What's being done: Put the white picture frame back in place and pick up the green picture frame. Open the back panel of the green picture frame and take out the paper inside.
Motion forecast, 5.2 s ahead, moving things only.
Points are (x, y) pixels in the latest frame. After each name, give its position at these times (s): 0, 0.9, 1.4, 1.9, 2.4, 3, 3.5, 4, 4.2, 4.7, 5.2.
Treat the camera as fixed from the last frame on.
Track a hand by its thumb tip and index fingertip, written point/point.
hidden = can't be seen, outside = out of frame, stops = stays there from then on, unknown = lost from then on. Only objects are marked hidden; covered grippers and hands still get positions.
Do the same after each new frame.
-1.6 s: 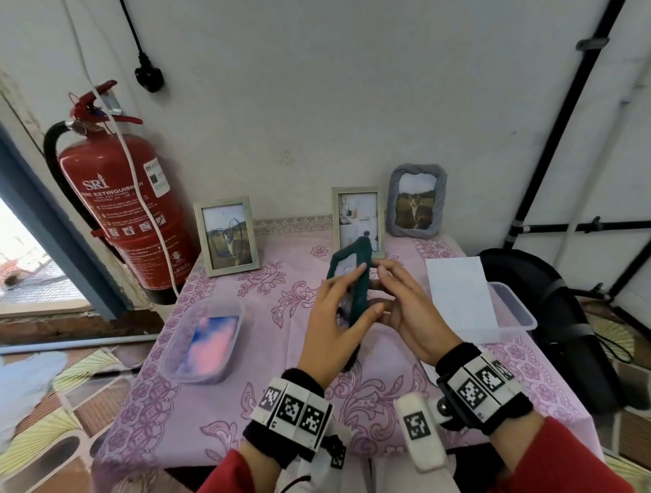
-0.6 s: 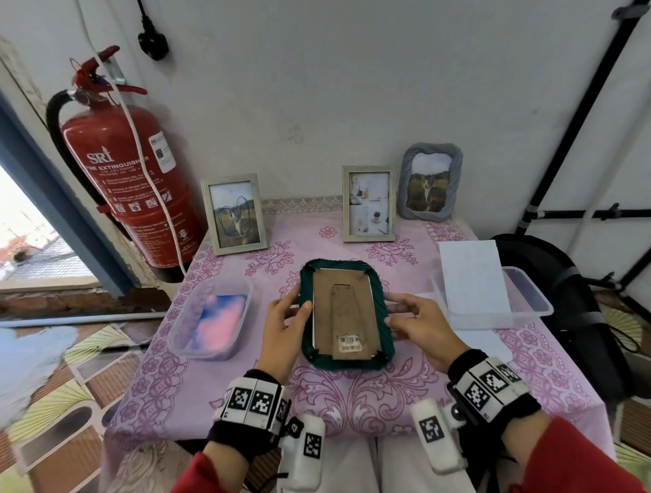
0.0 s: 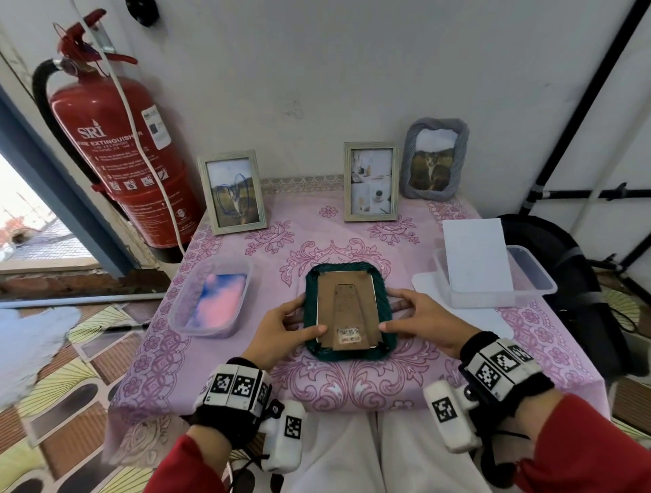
left hand: (321, 331)/(307, 295) (319, 345)/(306, 298) (314, 343)/(304, 299) (311, 342)/(307, 299) (296, 315)/(303, 299) (308, 273)/(309, 270) (320, 272)/(310, 273) (313, 274)/(311, 272) (310, 275)/(313, 273) (303, 284)/(307, 270) (350, 321)/(330, 312)
right hand: (380, 329)/(381, 290) (377, 340)/(381, 288) (384, 339)/(374, 291) (387, 339)/(376, 290) (390, 313)/(382, 295) (368, 269)/(372, 268) (364, 273)/(372, 270) (370, 274)/(373, 270) (372, 274)/(374, 269) (376, 283)/(377, 262) (377, 310)/(374, 282)

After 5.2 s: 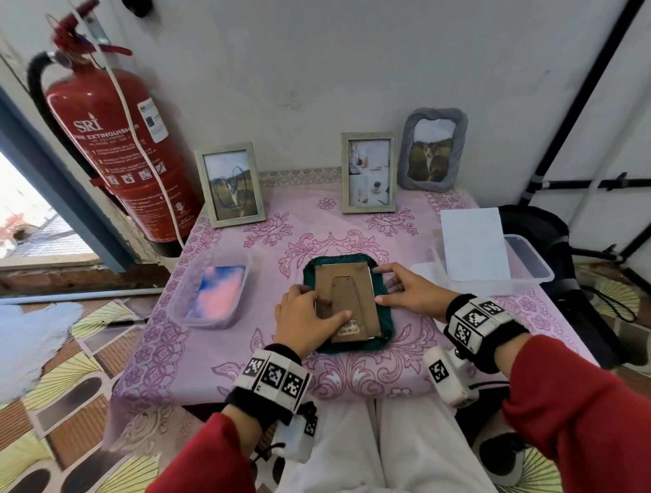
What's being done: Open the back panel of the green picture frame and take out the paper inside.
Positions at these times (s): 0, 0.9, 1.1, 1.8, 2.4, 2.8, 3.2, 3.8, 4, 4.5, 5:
brown back panel: (346, 301) (331, 299) (312, 300) (276, 309) (271, 309) (265, 309) stops
white rounded-corner paper: hidden (348, 302) (348, 302) (348, 302) (348, 302) (348, 302) (347, 300) (339, 295) (334, 291) (328, 288) (364, 271)
left hand: (348, 311)/(329, 302) (329, 308)/(311, 284) (305, 307)/(286, 280) (264, 319)/(250, 303) (283, 323)/(271, 297) (314, 299)/(309, 291) (327, 299)/(309, 295) (313, 293)/(301, 297) (309, 287)/(301, 292) (307, 285)/(300, 285) (329, 277)/(332, 269)
right hand: (375, 300)/(372, 272) (368, 297)/(372, 274) (370, 297)/(370, 275) (370, 297)/(369, 276) (370, 297)/(369, 276) (370, 297)/(369, 276) (370, 297)/(370, 277) (371, 298)/(370, 276) (370, 299)/(370, 275) (371, 299)/(370, 276) (423, 276)/(404, 255)

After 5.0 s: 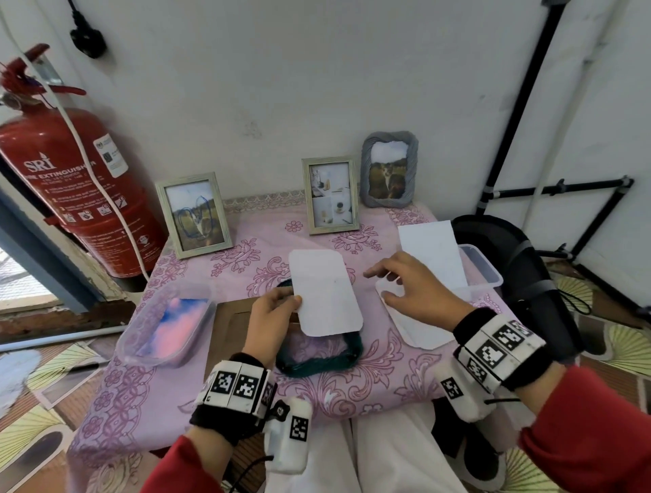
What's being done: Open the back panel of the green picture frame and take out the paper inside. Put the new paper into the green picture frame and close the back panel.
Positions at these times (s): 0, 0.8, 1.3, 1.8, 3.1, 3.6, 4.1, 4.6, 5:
white rounded-corner paper: (325, 292) (406, 304) (421, 311) (416, 317) stops
white rounded-corner paper with printed front: hidden hidden hidden hidden (436, 258) (436, 255) (436, 253) (382, 229) (334, 265)
left hand: (297, 299)/(299, 291) (381, 311)/(377, 299) (386, 316)/(387, 306) (393, 277)/(393, 262) (405, 254)/(401, 253) (404, 259)/(401, 249) (407, 254)/(399, 234) (360, 253)/(343, 212) (312, 283)/(301, 250)
right hand: (385, 291)/(366, 272) (456, 293)/(443, 290) (456, 298)/(438, 298) (465, 267)/(453, 255) (466, 254)/(465, 242) (463, 253)/(468, 238) (463, 244)/(468, 230) (403, 227)/(414, 197) (356, 274)/(361, 233)

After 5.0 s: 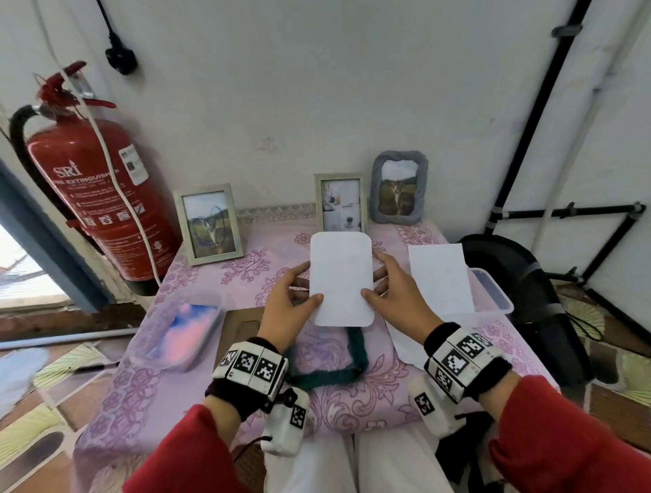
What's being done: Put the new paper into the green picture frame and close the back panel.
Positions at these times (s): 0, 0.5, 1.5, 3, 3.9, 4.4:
brown back panel: (240, 335) (240, 335) (240, 335) (249, 343) (263, 313) (319, 330)
white rounded-corner paper with printed front: (342, 278) (326, 320) (322, 334) (322, 334) (322, 334) hidden
left hand: (319, 295)/(310, 263) (301, 322)/(293, 304) (295, 340)/(288, 321) (262, 351)/(232, 338) (235, 310)/(230, 290) (293, 326)/(288, 311)
right hand: (363, 289)/(369, 248) (341, 325)/(336, 293) (344, 349)/(343, 308) (350, 341)/(346, 317) (352, 336)/(346, 313) (353, 334)/(348, 310)

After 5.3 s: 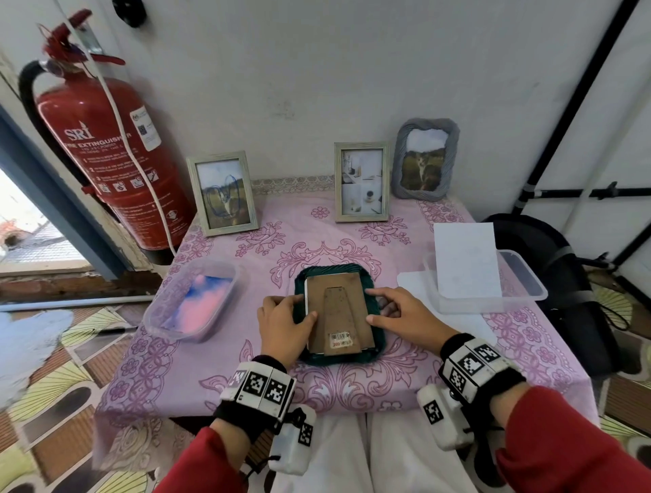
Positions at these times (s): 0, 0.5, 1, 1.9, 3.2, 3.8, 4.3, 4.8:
left hand: (311, 308)/(301, 292) (318, 316)/(303, 296) (318, 317)/(303, 294) (328, 301)/(298, 281) stops
right hand: (368, 315)/(366, 288) (365, 319)/(363, 289) (364, 321)/(363, 290) (356, 297)/(367, 277) (357, 296)/(365, 274) (357, 296)/(363, 273) stops

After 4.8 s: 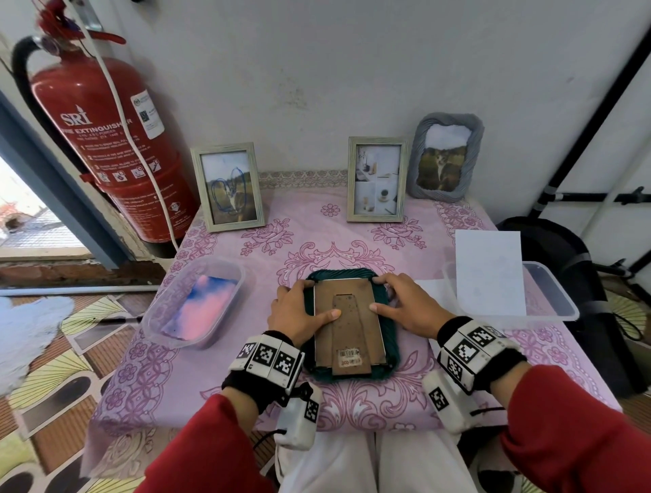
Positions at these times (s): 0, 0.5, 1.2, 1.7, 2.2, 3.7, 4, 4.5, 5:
green picture frame: (350, 324) (349, 323) (347, 326) (346, 327) (346, 328) (354, 321) (369, 288) (377, 262) (358, 291)
brown back panel: (349, 325) (349, 323) (346, 326) (346, 326) (346, 326) (350, 319) (374, 295) hidden hidden
white rounded-corner paper with printed front: hidden hidden hidden hidden hidden hidden hidden (373, 261) (356, 289)
left hand: (337, 311)/(311, 282) (320, 316)/(307, 296) (315, 366)/(305, 357) (314, 369)/(312, 359) (314, 370)/(317, 359) (317, 345)/(313, 323) (347, 337)/(341, 301) (367, 313)/(355, 277) (320, 298)/(303, 263)
right hand: (371, 304)/(373, 278) (378, 304)/(376, 293) (386, 365)/(393, 359) (386, 365)/(383, 358) (386, 365)/(381, 362) (351, 322)/(338, 309) (356, 274)/(354, 250) (403, 241)/(411, 227) (407, 265)/(405, 251)

